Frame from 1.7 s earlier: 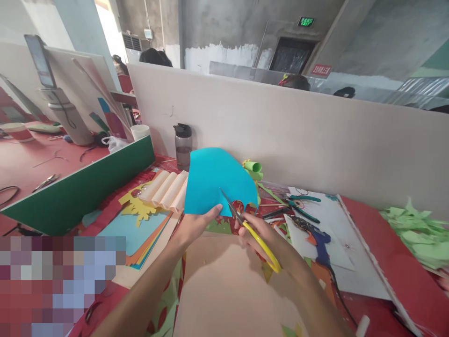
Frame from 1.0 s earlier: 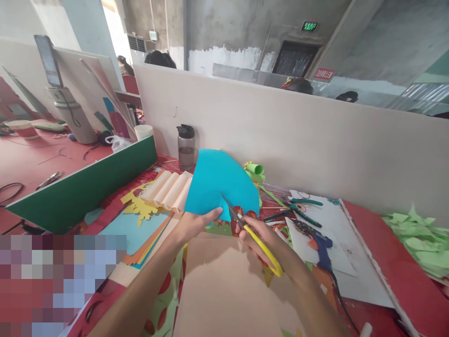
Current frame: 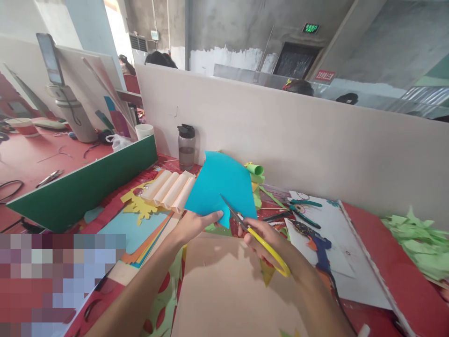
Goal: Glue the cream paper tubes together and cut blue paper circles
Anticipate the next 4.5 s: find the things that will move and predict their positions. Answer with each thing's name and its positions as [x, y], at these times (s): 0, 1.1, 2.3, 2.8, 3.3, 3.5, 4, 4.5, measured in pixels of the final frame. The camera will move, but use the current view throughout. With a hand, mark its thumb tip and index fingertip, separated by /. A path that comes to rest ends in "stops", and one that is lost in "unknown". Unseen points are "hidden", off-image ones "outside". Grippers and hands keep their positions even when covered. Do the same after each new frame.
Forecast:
scissors with yellow and red handles: [249, 229] [241, 229] [243, 231] [245, 230] [236, 230] [238, 230] [240, 229] [242, 229]
large blue paper sheet: [221, 188] [225, 183] [237, 183] [238, 183] [221, 191] [224, 192] [226, 193] [228, 195]
left hand: [225, 211]/[220, 220] [221, 202]/[216, 217] [221, 209]/[213, 219] [222, 207]/[218, 218] [218, 200]/[215, 216] [220, 200]/[215, 216] stops
right hand: [241, 233]/[242, 238] [233, 233]/[233, 234] [233, 237]/[237, 237] [236, 234]/[240, 237] [228, 232]/[227, 235] [230, 236]/[229, 234] [233, 235]/[233, 234] [231, 235]/[236, 236]

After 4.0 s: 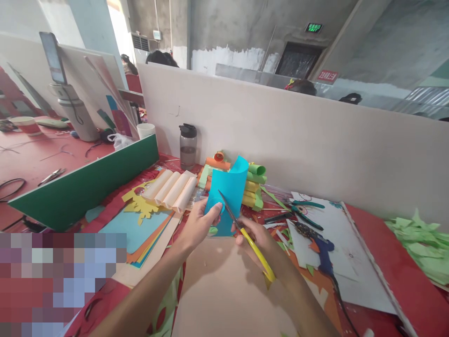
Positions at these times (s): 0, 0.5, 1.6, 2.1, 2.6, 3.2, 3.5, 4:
scissors with yellow and red handles: [241, 230] [243, 230] [247, 234] [248, 224] [233, 233] [238, 232] [238, 230] [255, 238]
large blue paper sheet: [227, 194] [230, 195] [237, 195] [245, 187] [239, 192] [242, 196] [242, 195] [233, 196]
left hand: [224, 202]/[216, 217] [223, 203]/[215, 218] [227, 210]/[215, 224] [231, 215]/[229, 207] [222, 200]/[218, 222] [223, 203]/[213, 218] [223, 202]/[215, 219] [210, 195]/[210, 206]
right hand: [235, 236]/[235, 235] [233, 236]/[237, 237] [235, 241]/[242, 242] [238, 227]/[238, 229] [219, 238]/[227, 239] [225, 234]/[231, 237] [225, 235]/[232, 238] [249, 247]/[246, 245]

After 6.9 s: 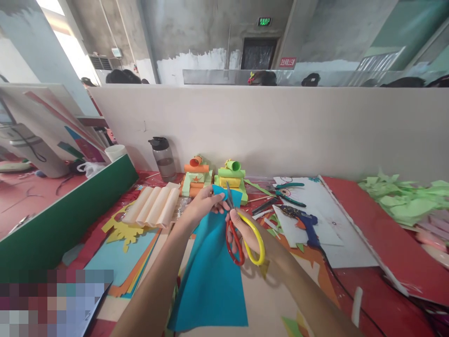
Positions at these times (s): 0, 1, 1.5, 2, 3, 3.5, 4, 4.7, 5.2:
scissors with yellow and red handles: hidden hidden hidden hidden [273, 225] [269, 229] [264, 229] [256, 234] [262, 229]
large blue paper sheet: [213, 270] [211, 270] [212, 268] [213, 265] [232, 330] stops
small blue paper cutout: hidden hidden hidden hidden hidden hidden [228, 224] [233, 228] [237, 232]

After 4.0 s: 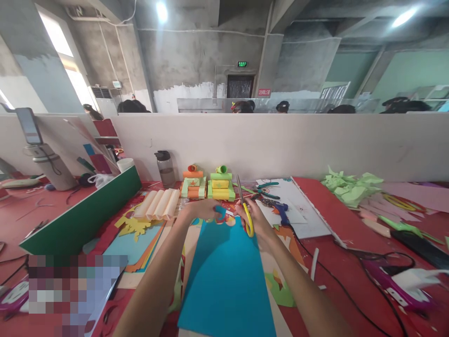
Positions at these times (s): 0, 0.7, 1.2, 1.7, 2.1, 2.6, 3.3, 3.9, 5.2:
scissors with yellow and red handles: [244, 207] [239, 211] [243, 208] [245, 206] [243, 206] [228, 218] [228, 217] [229, 216] [232, 216]
small blue paper cutout: [220, 211] [223, 212] [226, 212] [226, 211] [220, 205] [210, 200] stops
left hand: [221, 218]/[222, 215] [226, 220]/[223, 221] [230, 212]/[223, 219] [230, 214]/[223, 222] [224, 206]/[218, 216] [214, 199]/[215, 207] [215, 199]/[216, 207] [215, 200]/[215, 208] [219, 202]/[219, 208]
right hand: [235, 208]/[237, 205] [228, 215]/[232, 209] [231, 209]/[237, 205] [232, 209]/[239, 203] [231, 207]/[236, 204] [219, 219]/[221, 219] [219, 218]/[222, 221] [221, 219]/[223, 220] [224, 218]/[229, 224]

